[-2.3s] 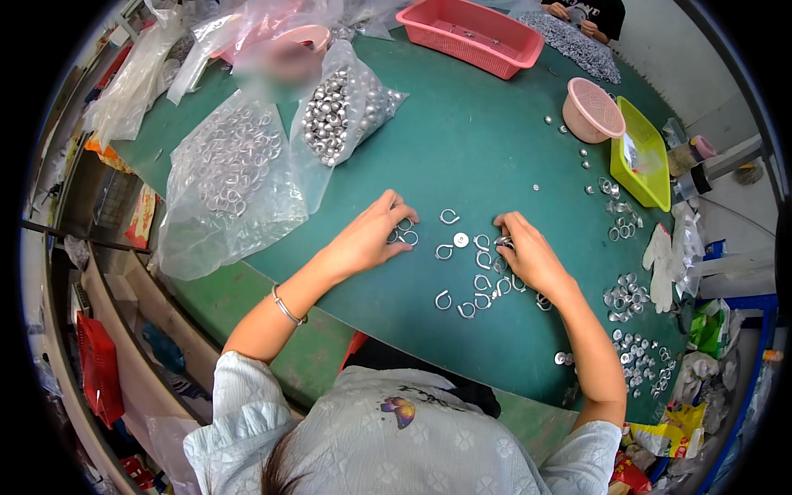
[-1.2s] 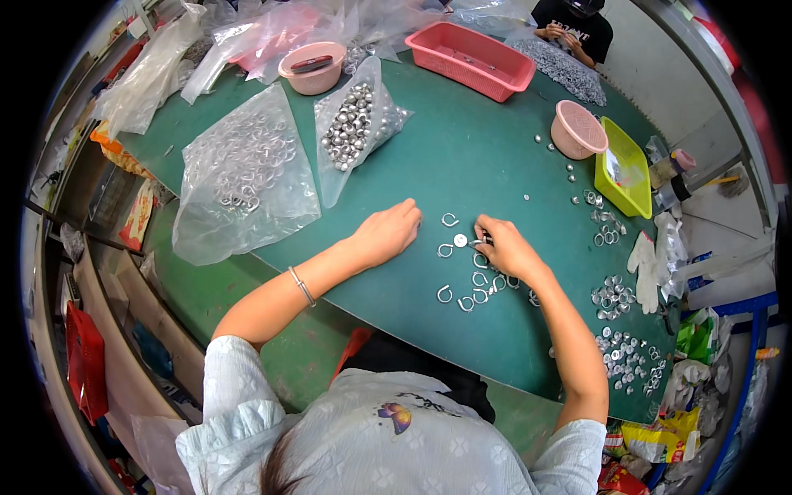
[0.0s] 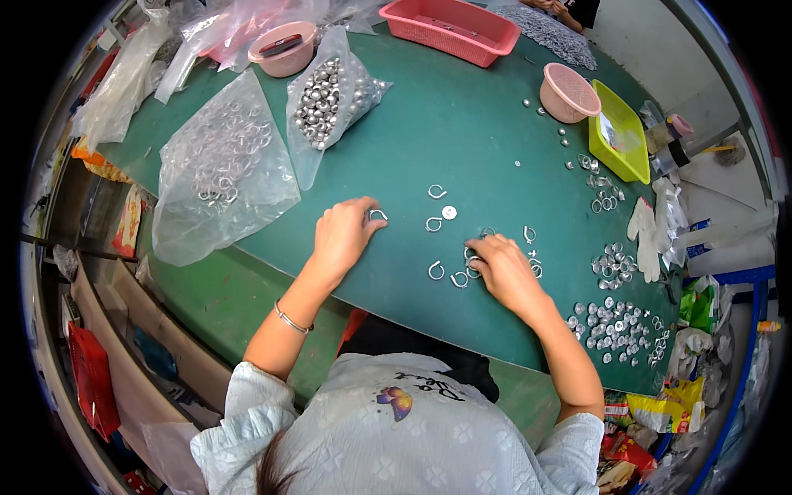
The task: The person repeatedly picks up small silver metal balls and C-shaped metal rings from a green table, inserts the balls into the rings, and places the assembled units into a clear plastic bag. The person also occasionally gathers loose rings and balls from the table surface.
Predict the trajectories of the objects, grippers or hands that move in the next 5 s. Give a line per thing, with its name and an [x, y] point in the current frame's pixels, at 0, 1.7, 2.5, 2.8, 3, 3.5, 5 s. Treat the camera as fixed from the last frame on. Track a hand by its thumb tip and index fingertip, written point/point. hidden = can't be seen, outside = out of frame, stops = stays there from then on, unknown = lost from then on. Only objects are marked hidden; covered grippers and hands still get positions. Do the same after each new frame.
bunch of silver C-shaped rings: [377, 217] [433, 332] [428, 335] [418, 323] [414, 324] [416, 288] [444, 295]
silver C-shaped ring: [459, 280] [459, 280] [459, 280] [438, 308] hidden hidden hidden
left hand: [381, 224]/[372, 208] [433, 305]/[457, 308] [428, 304]/[452, 311] [415, 291]/[443, 293] [410, 295]/[431, 296] [410, 260]/[426, 261] [443, 265]/[456, 272]
right hand: [477, 263]/[472, 242] [464, 310]/[462, 302] [455, 297]/[461, 276] [445, 312]/[442, 294] [446, 283]/[444, 262] [445, 259]/[445, 249] [508, 266]/[516, 252]

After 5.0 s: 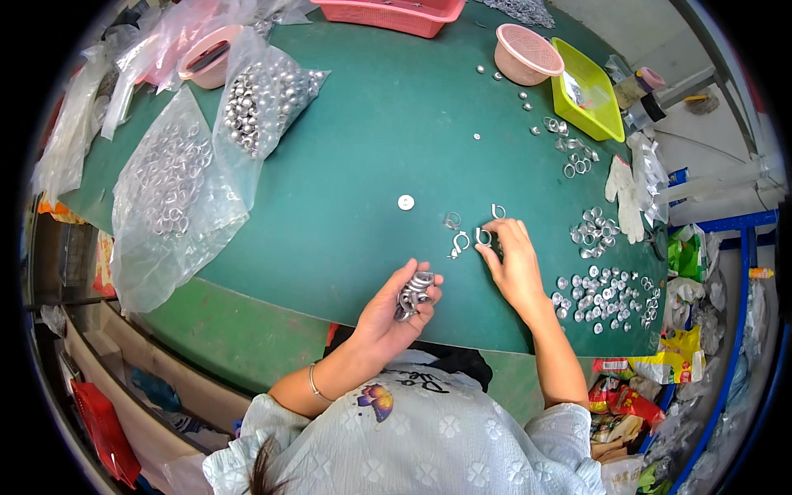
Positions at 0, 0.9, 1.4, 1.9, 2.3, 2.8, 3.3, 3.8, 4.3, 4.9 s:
bunch of silver C-shaped rings: [413, 295] [425, 291] [433, 274] [432, 287] [442, 294] [424, 293] [422, 293] [423, 292] [423, 292] [409, 294]
silver C-shaped ring: [460, 241] [458, 262] hidden hidden hidden hidden hidden hidden hidden hidden
silver C-shaped ring: [484, 236] [478, 257] hidden hidden hidden hidden hidden hidden hidden hidden
pair of silver rings: [508, 248] [508, 248] [508, 248] [508, 252] [454, 284] hidden hidden hidden hidden hidden
small silver metal fragment: hidden [507, 233] [507, 233] [507, 233] [507, 233] [513, 233] [551, 202] [556, 201] hidden hidden
left hand: [408, 263]/[423, 267] [420, 262]/[434, 265] [428, 245]/[442, 249] [428, 258]/[442, 263] [441, 266]/[455, 271] [422, 261]/[434, 269] [422, 261]/[433, 268] [423, 262]/[432, 268] [423, 263]/[434, 267] [401, 262]/[415, 270]
right hand: [481, 250]/[487, 234] [463, 269]/[469, 254] [511, 257]/[519, 239] [503, 259]/[508, 244] [495, 261]/[499, 244] [514, 234]/[515, 228] [561, 204]/[551, 202] [566, 204]/[557, 200] [608, 181]/[608, 180] [456, 262]/[463, 248]

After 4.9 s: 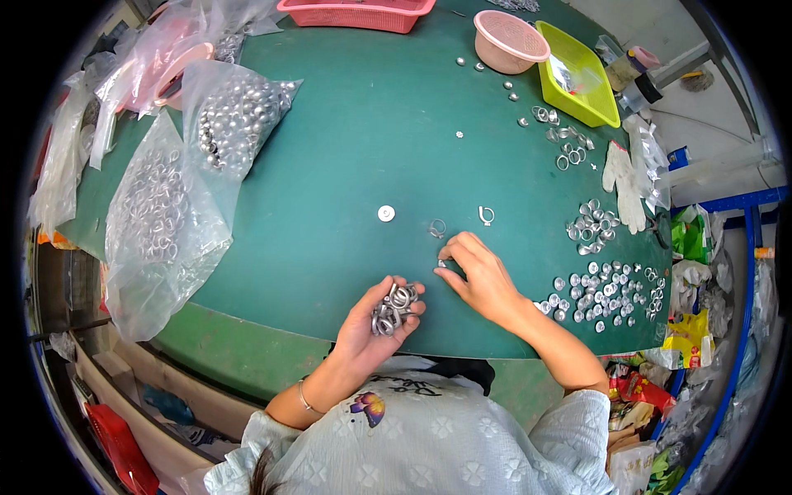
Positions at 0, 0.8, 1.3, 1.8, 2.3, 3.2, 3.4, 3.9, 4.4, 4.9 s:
bunch of silver C-shaped rings: [394, 309] [395, 302] [394, 299] [391, 299] [394, 295] [391, 261] [394, 259] [401, 259] [242, 235] [226, 212]
thin dark wire ring: [437, 228] [437, 228] [437, 228] [437, 228] [499, 192] [513, 190] stops
small silver metal fragment: [442, 262] [589, 166] hidden hidden hidden hidden hidden hidden hidden hidden
small silver metal balls: [469, 64] [469, 64] [469, 64] [469, 64] [469, 64] [469, 64] [464, 63] [459, 62] [258, 169] [226, 150]
left hand: [384, 277]/[399, 284] [386, 275]/[399, 278] [385, 272]/[397, 275] [383, 269]/[398, 273] [386, 267]/[400, 272] [380, 237]/[396, 243] [383, 238]/[401, 242] [393, 234]/[413, 238] [224, 210]/[233, 197] [211, 189]/[220, 179]
right hand: [443, 270]/[449, 255] [583, 169]/[586, 164] [600, 154]/[603, 151] [478, 229]/[474, 196] [493, 200]/[497, 187] [486, 85]/[489, 77] [472, 77]/[473, 70] [463, 70]/[462, 62] [270, 137]/[262, 152] [221, 128]/[225, 133]

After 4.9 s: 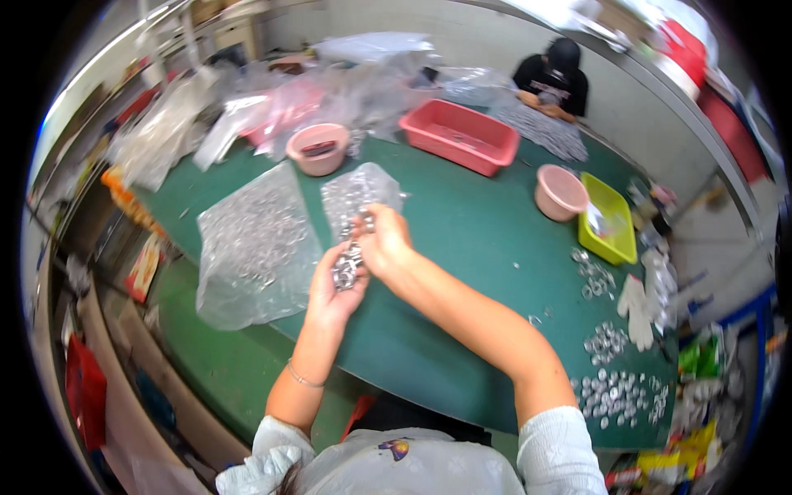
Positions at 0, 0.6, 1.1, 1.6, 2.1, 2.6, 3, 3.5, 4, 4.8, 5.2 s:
round silver disc: [461, 308] [461, 308] [461, 308] [461, 308] [471, 309] [535, 295] [535, 295] [538, 293] [559, 360] hidden hidden
left hand: [343, 244]/[350, 240] [314, 193]/[323, 191] [341, 168]/[344, 168] [385, 224]/[385, 208] [470, 316]/[473, 305] [531, 305]/[546, 288] [533, 294]/[536, 286] [537, 291]/[536, 288] [557, 364]/[566, 357] [502, 340]/[513, 337] [366, 217]/[354, 198]
right hand: [368, 205]/[366, 210] [344, 159]/[341, 166] [376, 155]/[371, 163] [552, 230]/[549, 230] [528, 325]/[540, 309] [545, 330]/[552, 319] [537, 328]/[541, 322] [541, 317]/[551, 311] [614, 344]/[612, 347] [538, 361]/[540, 353] [540, 346]/[535, 341]

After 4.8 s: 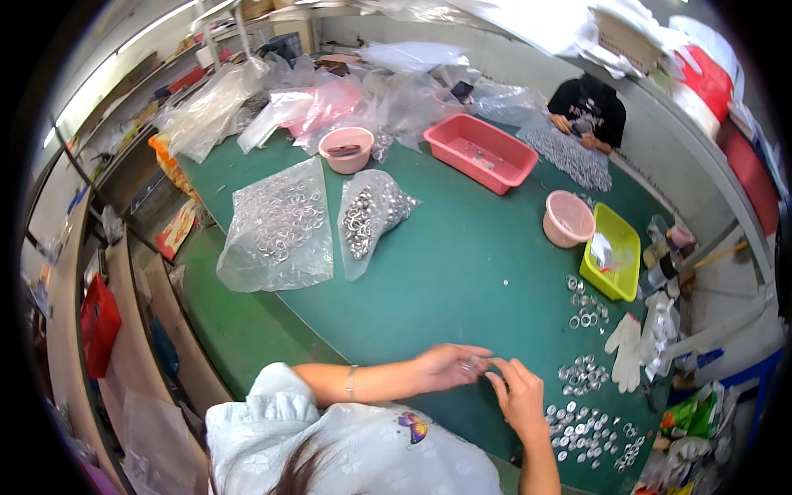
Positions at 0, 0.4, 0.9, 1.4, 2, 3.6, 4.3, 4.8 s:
left hand: [471, 346]/[484, 347] [371, 215]/[367, 197] [358, 235]/[359, 211] [374, 231]/[370, 214] [381, 234]/[374, 225] [373, 233]/[373, 232] [369, 230]/[366, 232] [382, 240]/[373, 236]
right hand: [497, 374]/[500, 366] [505, 360]/[502, 355] [483, 362]/[476, 363] [468, 366]/[462, 367] [456, 368]/[450, 369] [452, 377]/[445, 376] stops

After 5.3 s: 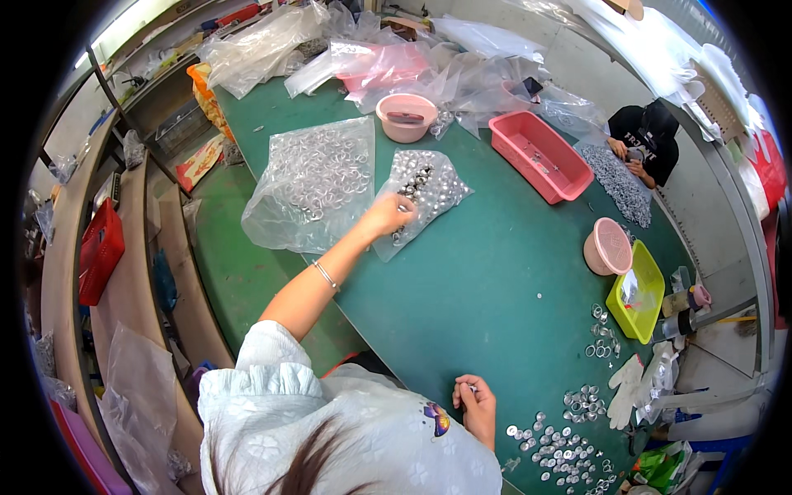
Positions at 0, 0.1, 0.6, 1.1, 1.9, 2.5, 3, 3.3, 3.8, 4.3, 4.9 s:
small handful of silver rings: hidden hidden hidden hidden hidden [409, 209] [349, 255] [294, 202] stops
left hand: [412, 215]/[410, 213] [410, 217]/[407, 214] [417, 209]/[413, 215] [415, 207]/[404, 211] [409, 209]/[409, 206] [409, 220]/[406, 222] [358, 260]/[359, 256] [297, 201]/[293, 193] [381, 241]/[383, 236] [405, 231]/[406, 224] [400, 216]/[404, 208]
right hand: [461, 384]/[457, 380] [462, 382]/[457, 379] [458, 379]/[455, 376] [460, 379]/[450, 382] [446, 392]/[437, 395] [439, 392]/[432, 394] [440, 393]/[434, 395] [437, 391]/[430, 394] [436, 393]/[431, 394] stops

